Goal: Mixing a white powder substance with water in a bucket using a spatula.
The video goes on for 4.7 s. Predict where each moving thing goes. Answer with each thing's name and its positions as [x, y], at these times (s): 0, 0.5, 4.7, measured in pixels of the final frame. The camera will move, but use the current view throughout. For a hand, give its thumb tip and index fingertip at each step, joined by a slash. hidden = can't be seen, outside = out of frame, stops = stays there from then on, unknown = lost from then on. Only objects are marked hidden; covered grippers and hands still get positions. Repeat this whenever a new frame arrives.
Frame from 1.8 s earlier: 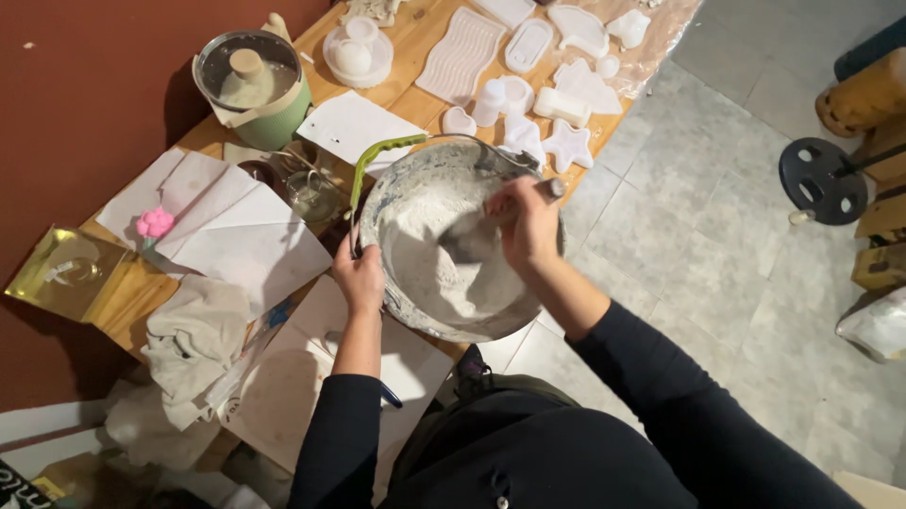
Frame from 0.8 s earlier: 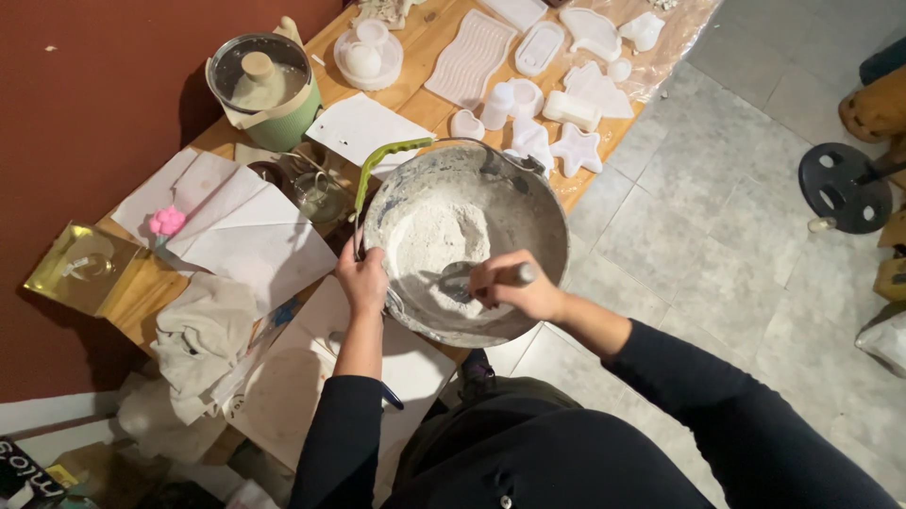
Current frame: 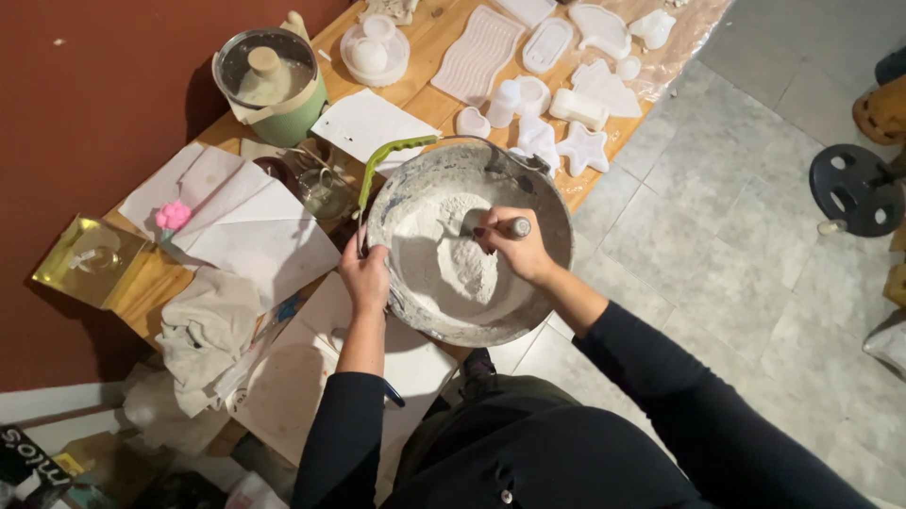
metal spatula with wooden handle: [488, 226] [511, 234] hidden
left hand: [379, 246]/[374, 223] [380, 247]/[375, 223] [458, 38]/[443, 0]
right hand: [482, 239]/[486, 235] [510, 253]/[507, 250] [664, 329]/[659, 322]

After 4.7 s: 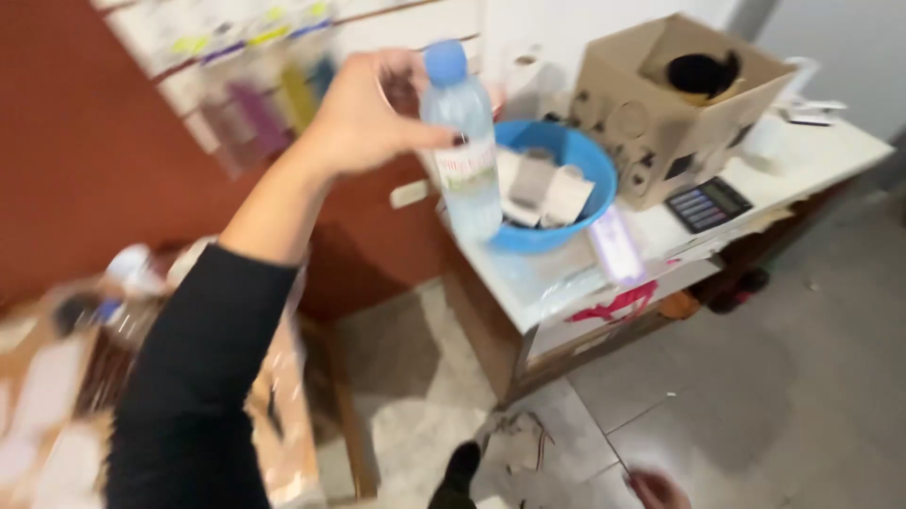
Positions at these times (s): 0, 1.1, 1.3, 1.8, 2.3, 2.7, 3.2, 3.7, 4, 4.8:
clear plastic water bottle: [463, 148] [528, 487] [522, 462] [530, 390] [552, 303] [528, 283] stops
blue bottle cap: [444, 61] [506, 409] [516, 471] [520, 391] [458, 343] [366, 411] [358, 431] [359, 439] stops
left hand: [451, 146]/[447, 104] [485, 504]/[497, 482] [502, 492]/[493, 458] [500, 421]/[532, 399] [459, 370]/[458, 322] [375, 424]/[357, 392] [366, 442]/[347, 412] [369, 450]/[346, 420] stops
right hand: [626, 459]/[624, 449] outside/[502, 465] [510, 487]/[498, 436] [508, 414]/[506, 357] [540, 337]/[543, 280] [532, 315]/[537, 268] [538, 313]/[544, 266] stops

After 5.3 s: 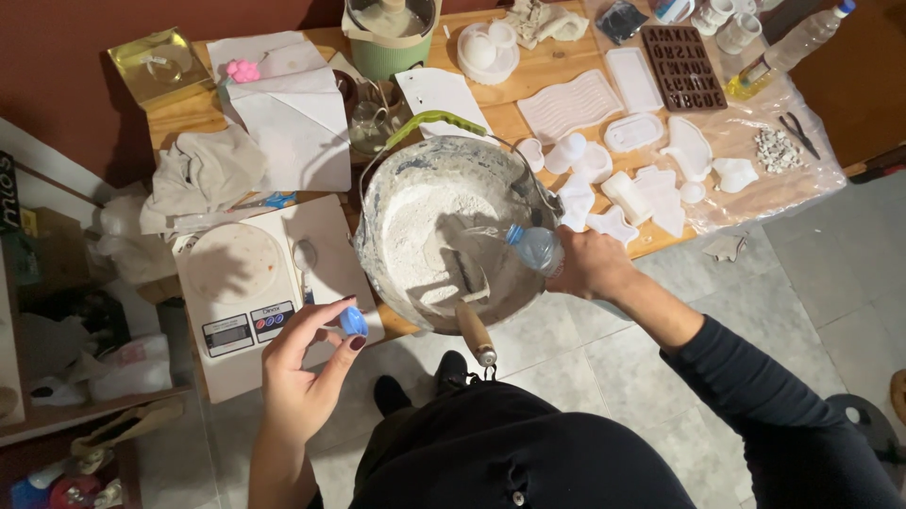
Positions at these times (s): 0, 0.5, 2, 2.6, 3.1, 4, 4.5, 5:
metal spatula with wooden handle: [467, 303] [467, 303] [467, 303] [467, 303] [467, 303] [470, 295] [528, 221] [497, 211]
clear plastic water bottle: [544, 253] [544, 252] [519, 237] [534, 246] [317, 159] [283, 202] stops
blue bottle cap: [353, 322] [352, 322] [456, 217] [525, 223] [262, 146] [269, 181] stops
left hand: [359, 335]/[349, 301] [360, 337]/[349, 304] [452, 220]/[459, 221] [517, 237]/[543, 202] [332, 190]/[284, 120] [302, 218]/[239, 177] [324, 251]/[298, 229] [378, 198]/[375, 176]
right hand: [549, 286]/[563, 242] [547, 287]/[561, 239] [521, 275]/[521, 223] [551, 277]/[552, 218] [477, 272]/[480, 147] [466, 339]/[465, 303] [545, 198]/[543, 178] [484, 172]/[480, 176]

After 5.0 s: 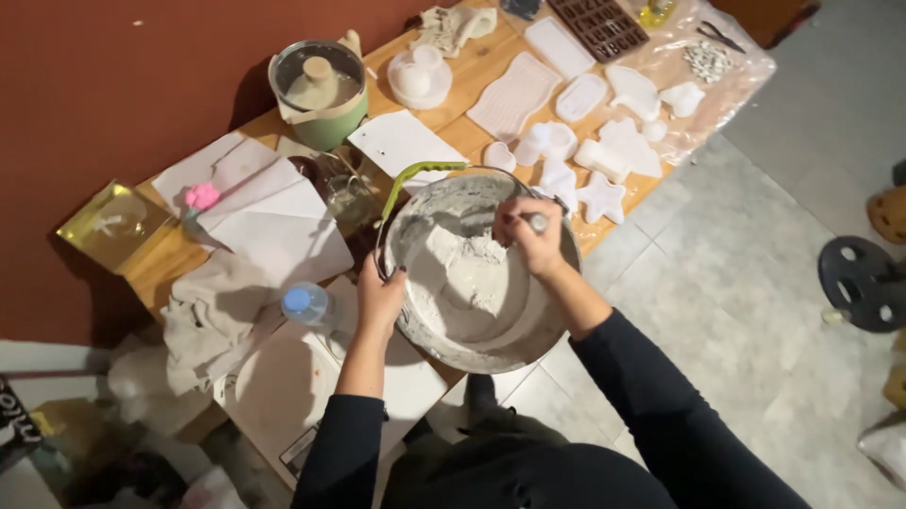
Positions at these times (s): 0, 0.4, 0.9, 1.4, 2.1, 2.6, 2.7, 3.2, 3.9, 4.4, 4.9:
metal spatula with wooden handle: [510, 229] [519, 251] [542, 297] [514, 223] [526, 251] [537, 273] [535, 253] [511, 232] [542, 281] [502, 232] [526, 280]
right hand: [514, 216]/[510, 221] [528, 251]/[529, 264] [564, 298]/[562, 309] [521, 219]/[521, 229] [550, 240]/[544, 262] [574, 254]/[565, 278] [576, 237]/[567, 257] [533, 221]/[528, 238] [583, 270]/[577, 279] [518, 220]/[517, 230] [546, 277]/[540, 298]

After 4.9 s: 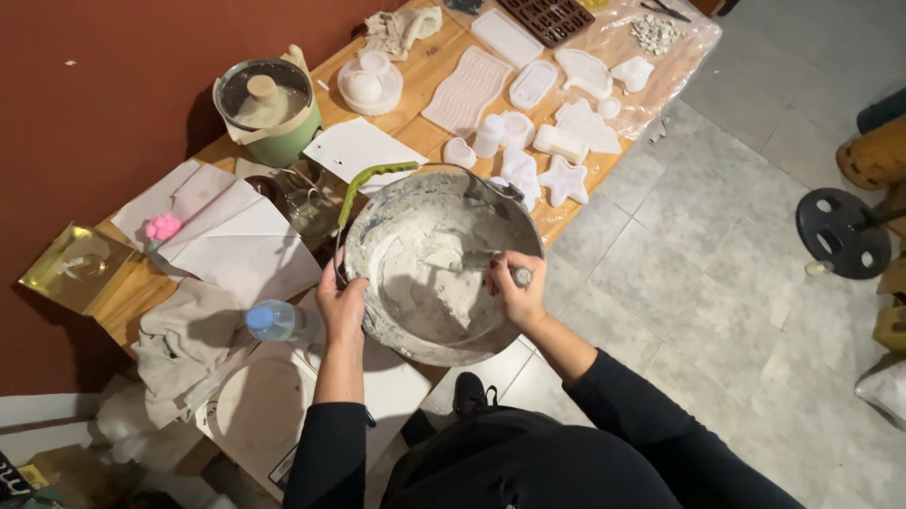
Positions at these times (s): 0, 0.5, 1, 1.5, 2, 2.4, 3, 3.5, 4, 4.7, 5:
metal spatula with wooden handle: [490, 264] [483, 232] [460, 261] [484, 239] [470, 248] [496, 284] [458, 309] [470, 319] [457, 275] [469, 275] [485, 310]
right hand: [496, 258]/[494, 279] [506, 212]/[501, 226] [465, 257]/[467, 270] [504, 232]/[502, 245] [476, 241]/[477, 252] [522, 281]/[520, 300] [469, 307]/[472, 320] [493, 320]/[494, 329] [461, 263]/[458, 275] [480, 255]/[478, 272] [507, 305]/[505, 316]

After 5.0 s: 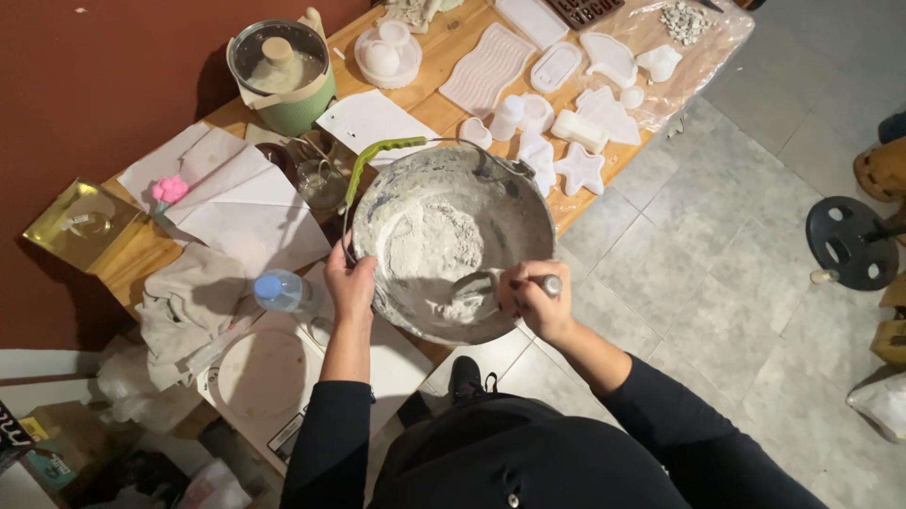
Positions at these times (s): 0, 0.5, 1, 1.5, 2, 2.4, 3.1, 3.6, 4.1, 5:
metal spatula with wooden handle: [498, 286] [469, 213] [500, 226] [497, 270] [481, 203] [478, 244] [481, 210] [518, 249] [475, 251] [509, 247]
right hand: [522, 282]/[518, 293] [470, 203]/[469, 213] [508, 205]/[507, 228] [521, 258]/[515, 266] [487, 193]/[484, 206] [486, 240]/[489, 255] [488, 209]/[492, 220] [536, 249]/[539, 261] [485, 255]/[490, 266] [513, 220]/[511, 246]

